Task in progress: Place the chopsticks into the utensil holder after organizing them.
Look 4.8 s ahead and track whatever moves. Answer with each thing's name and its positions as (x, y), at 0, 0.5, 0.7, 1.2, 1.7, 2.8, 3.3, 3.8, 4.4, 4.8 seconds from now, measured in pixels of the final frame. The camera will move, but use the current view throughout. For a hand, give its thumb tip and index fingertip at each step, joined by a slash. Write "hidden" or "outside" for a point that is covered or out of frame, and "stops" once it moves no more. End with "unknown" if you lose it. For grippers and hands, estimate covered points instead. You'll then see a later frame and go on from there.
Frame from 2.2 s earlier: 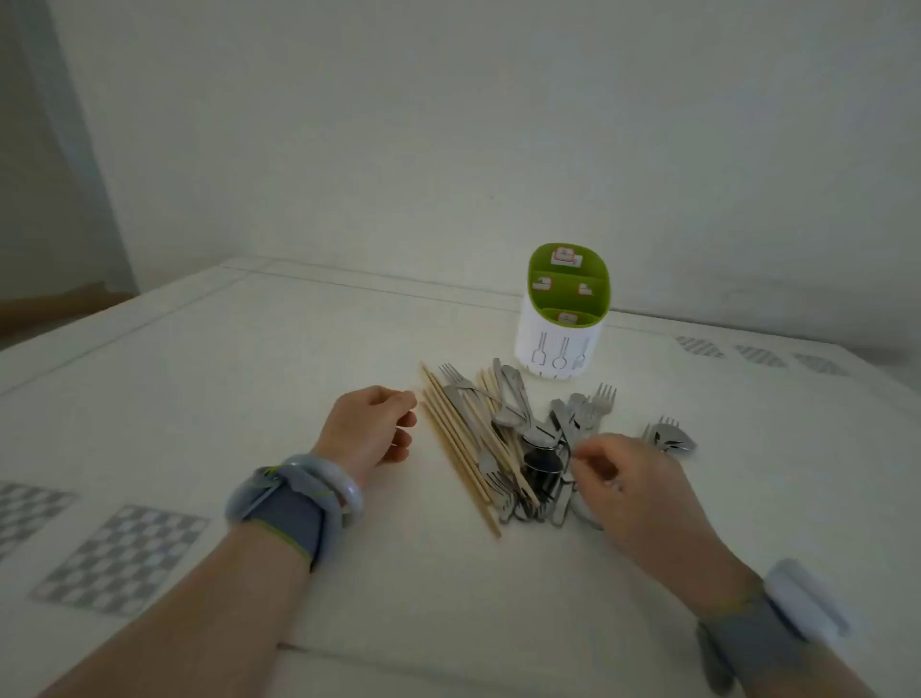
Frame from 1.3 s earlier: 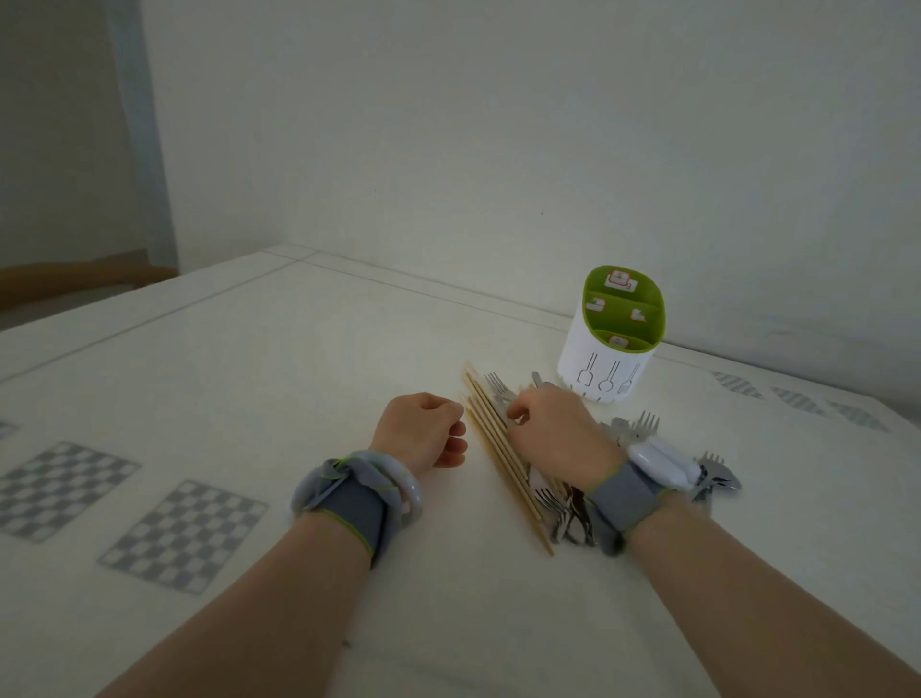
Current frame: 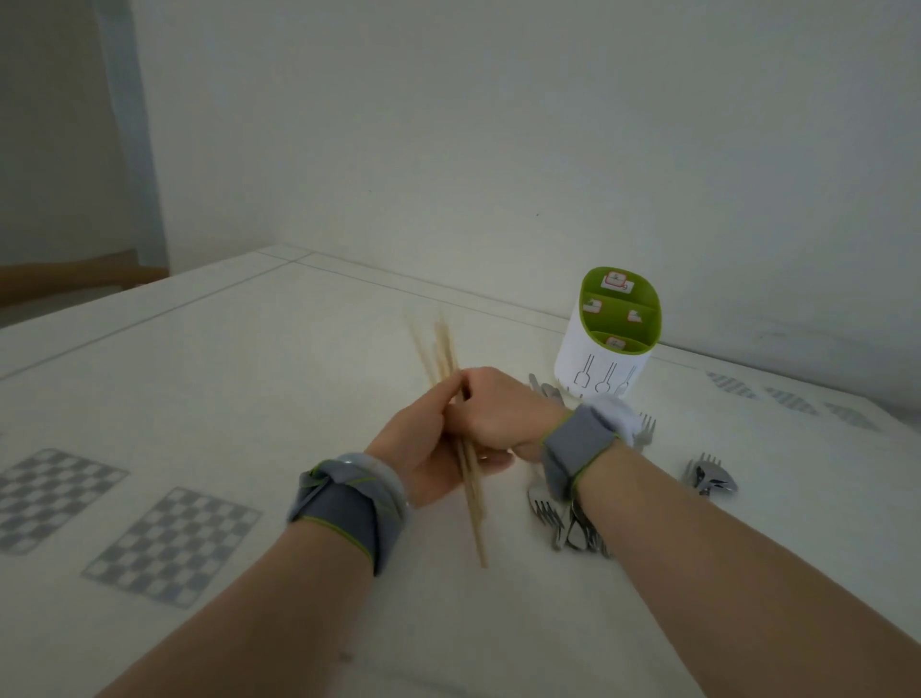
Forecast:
bundle of wooden chopsticks: (460, 432) (445, 455) (436, 454) (436, 457) (438, 456) (447, 441) (447, 445) (440, 443) stops
left hand: (468, 377)/(500, 400) (464, 412)/(482, 421) (452, 396)/(468, 414) (464, 411)/(471, 418) (464, 410)/(475, 419) (483, 397)/(488, 416) (480, 392)/(490, 420) (473, 394)/(481, 422) stops
right hand: (449, 419)/(458, 427) (508, 410)/(492, 418) (531, 419)/(533, 431) (528, 429)/(532, 439) (521, 432)/(525, 435) (502, 406)/(498, 413) (571, 436)/(575, 436) (525, 443)/(536, 438) (529, 433)/(541, 436) (524, 445)/(537, 443)

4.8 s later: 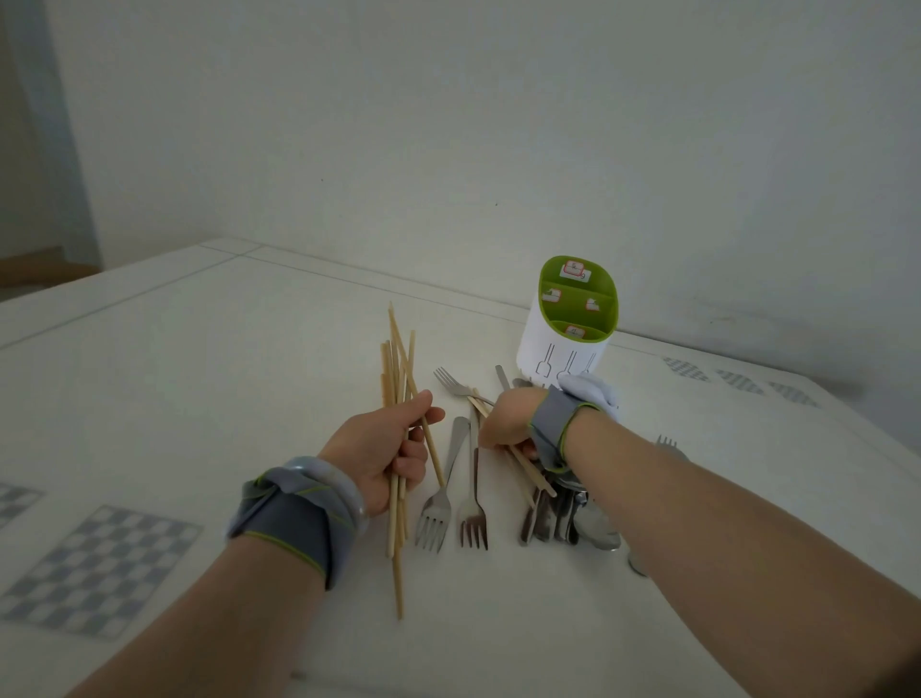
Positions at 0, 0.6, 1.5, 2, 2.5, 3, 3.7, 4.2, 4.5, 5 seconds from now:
bundle of wooden chopsticks: (397, 446) (414, 455) (589, 440) (544, 312) (691, 448) (724, 439) (695, 340) (653, 242) (622, 269) (602, 287)
few wooden chopsticks: (514, 448) (566, 453) hidden hidden hidden hidden hidden hidden hidden hidden
left hand: (433, 396)/(442, 423) (455, 404)/(458, 439) (611, 412)/(627, 448) (564, 276)/(577, 287) (739, 480)/(680, 514) (602, 399)/(651, 434) (680, 349)/(621, 411) (579, 345)/(581, 328) (575, 330)/(573, 335) (582, 329)/(580, 332)
right hand: (487, 438)/(499, 436) (507, 445)/(523, 460) (632, 382)/(570, 383) (650, 420)/(579, 400) (742, 385)/(671, 381) (734, 379)/(701, 390) (674, 300)/(675, 328) (685, 221)/(677, 228) (635, 252)/(630, 259) (594, 270)/(596, 274)

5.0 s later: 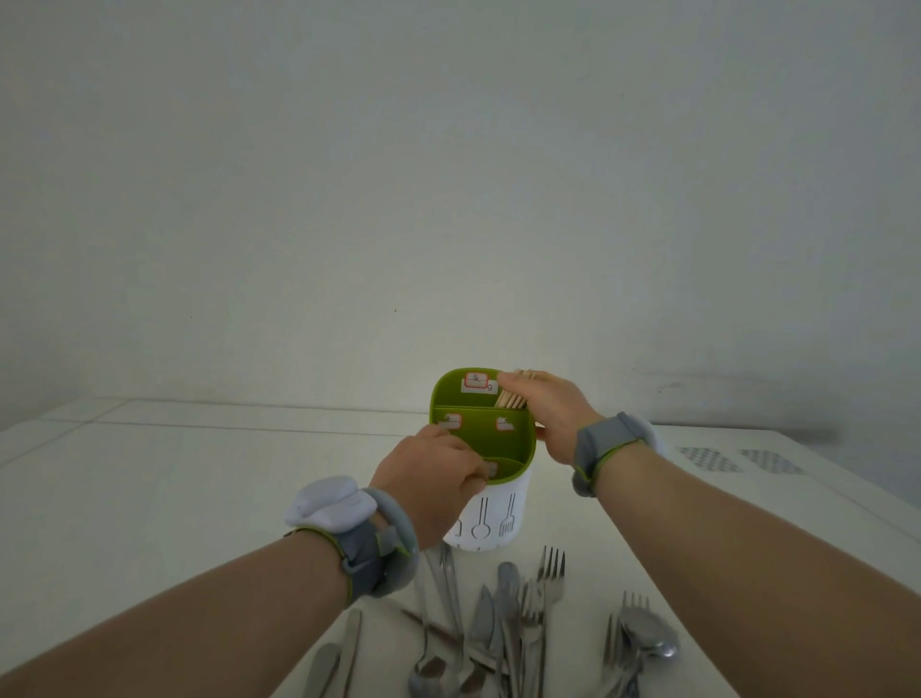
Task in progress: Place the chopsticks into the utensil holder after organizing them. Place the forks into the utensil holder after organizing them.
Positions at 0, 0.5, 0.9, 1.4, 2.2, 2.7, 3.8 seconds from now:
left hand: (486, 467)/(489, 465) (393, 503)/(391, 476) outside outside outside/(588, 668) (607, 689)/(578, 678) outside
right hand: (496, 379)/(500, 383) (557, 408)/(565, 398) (641, 660)/(621, 637) outside outside outside outside

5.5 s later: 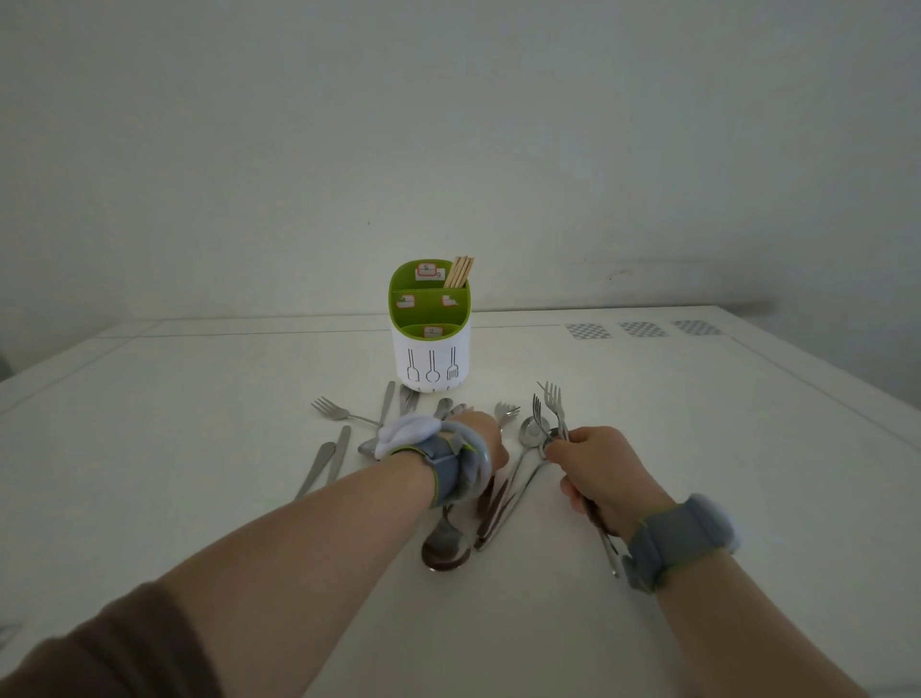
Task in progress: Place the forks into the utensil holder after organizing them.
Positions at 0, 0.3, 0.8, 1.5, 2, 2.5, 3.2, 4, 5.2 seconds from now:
bunch of metal forks: (576, 472) (576, 470) (576, 469) (554, 448) (534, 463) (532, 460) (414, 448) (552, 467) (532, 465)
metal fork: (317, 469) (317, 469) (317, 469) (317, 469) (317, 469) (254, 512) (218, 572) hidden hidden
metal fork: (338, 455) (338, 455) (338, 455) (338, 455) (338, 455) (273, 500) (242, 569) hidden hidden
metal fork: (350, 416) (350, 416) (350, 416) (350, 416) (350, 416) (350, 416) (350, 416) (374, 430) (358, 425)
large metal spoon: (445, 518) (445, 518) (441, 535) (428, 531) stops
left hand: (489, 448)/(481, 454) (481, 447)/(470, 450) (497, 447)/(480, 444) (543, 411)/(552, 415) (313, 440)/(303, 457) (319, 488)/(296, 499) (393, 519)/(385, 529) (351, 424)/(355, 421) (298, 359)/(322, 380)
right hand: (554, 455)/(563, 458) (552, 449)/(568, 456) (553, 453)/(556, 460) (530, 391)/(521, 435) (501, 430)/(488, 428) (500, 432)/(487, 428) (358, 482)/(380, 478) (526, 415)/(514, 437) (494, 429)/(489, 441)

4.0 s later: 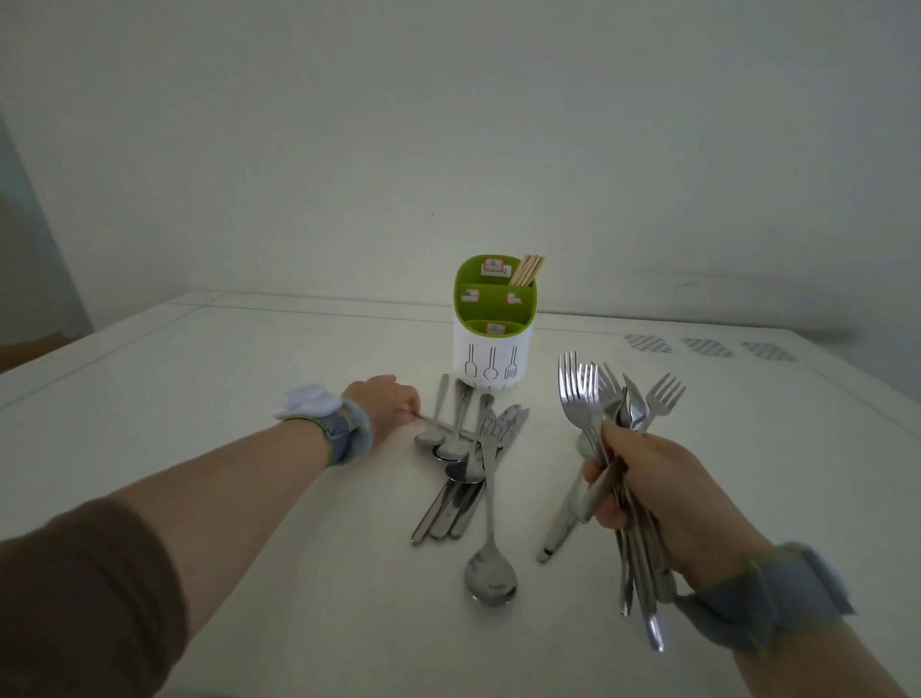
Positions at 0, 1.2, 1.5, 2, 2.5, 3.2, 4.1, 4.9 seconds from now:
bunch of metal forks: (622, 482) (607, 482) (598, 488) (671, 372) (547, 318) (531, 375) (529, 374) (541, 215)
metal fork: (429, 420) (437, 413) (555, 434) hidden hidden hidden hidden hidden
left hand: (407, 412)/(409, 409) (380, 342)/(397, 365) (536, 400)/(546, 394) (515, 427)/(571, 460) (493, 388)/(536, 395) (577, 495)/(543, 515) (584, 491)/(567, 511) (472, 329)/(477, 324)
right hand: (598, 425)/(582, 445) (566, 435)/(561, 447) (554, 434)/(545, 448) (624, 293)/(624, 333) (484, 320)/(506, 303) (488, 363)/(481, 389) (473, 411)/(493, 426) (519, 253)/(523, 273)

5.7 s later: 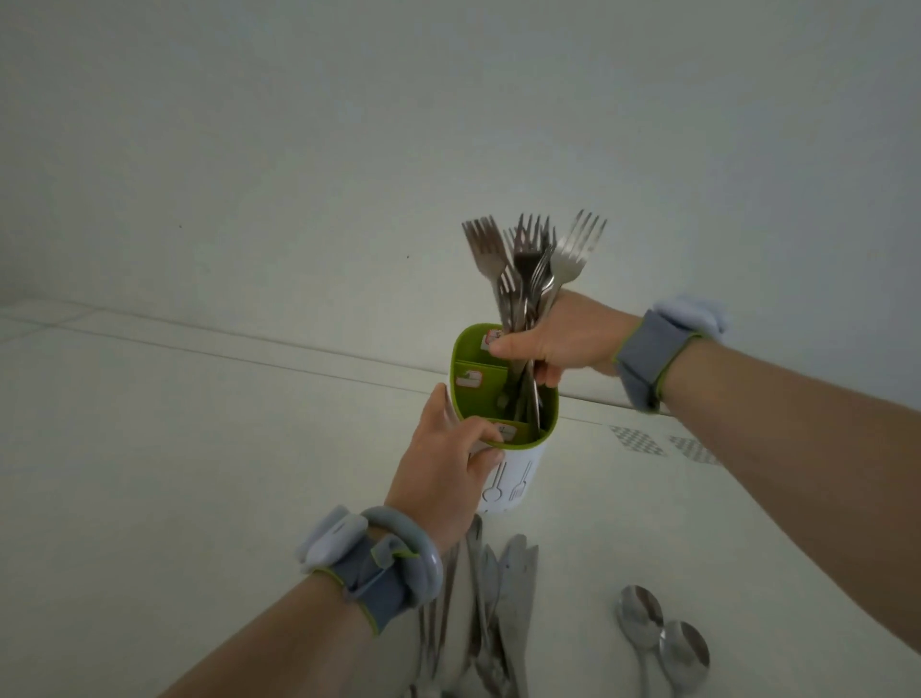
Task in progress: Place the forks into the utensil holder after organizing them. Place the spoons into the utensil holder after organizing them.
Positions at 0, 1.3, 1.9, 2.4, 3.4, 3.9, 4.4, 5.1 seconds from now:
bunch of metal forks: (530, 317) (475, 379) stops
pair of metal spoons: (659, 662) (659, 662) (659, 662) (659, 662) (688, 681) (738, 596) (742, 656) (678, 621)
short metal spoon: (479, 604) (479, 604) (479, 604) (479, 604) (478, 616) (543, 565) (659, 565) (620, 556)
left hand: (498, 442)/(498, 439) (496, 446)/(496, 436) (480, 464)/(490, 433) (419, 555)/(405, 518) outside/(520, 679) (545, 599)/(587, 608) (450, 696)/(464, 616) (471, 680)/(465, 651)
right hand: (484, 348)/(512, 359) (485, 406)/(499, 409) (538, 418)/(525, 403) (716, 658)/(703, 657) outside (719, 686)/(709, 640) outside (725, 681)/outside

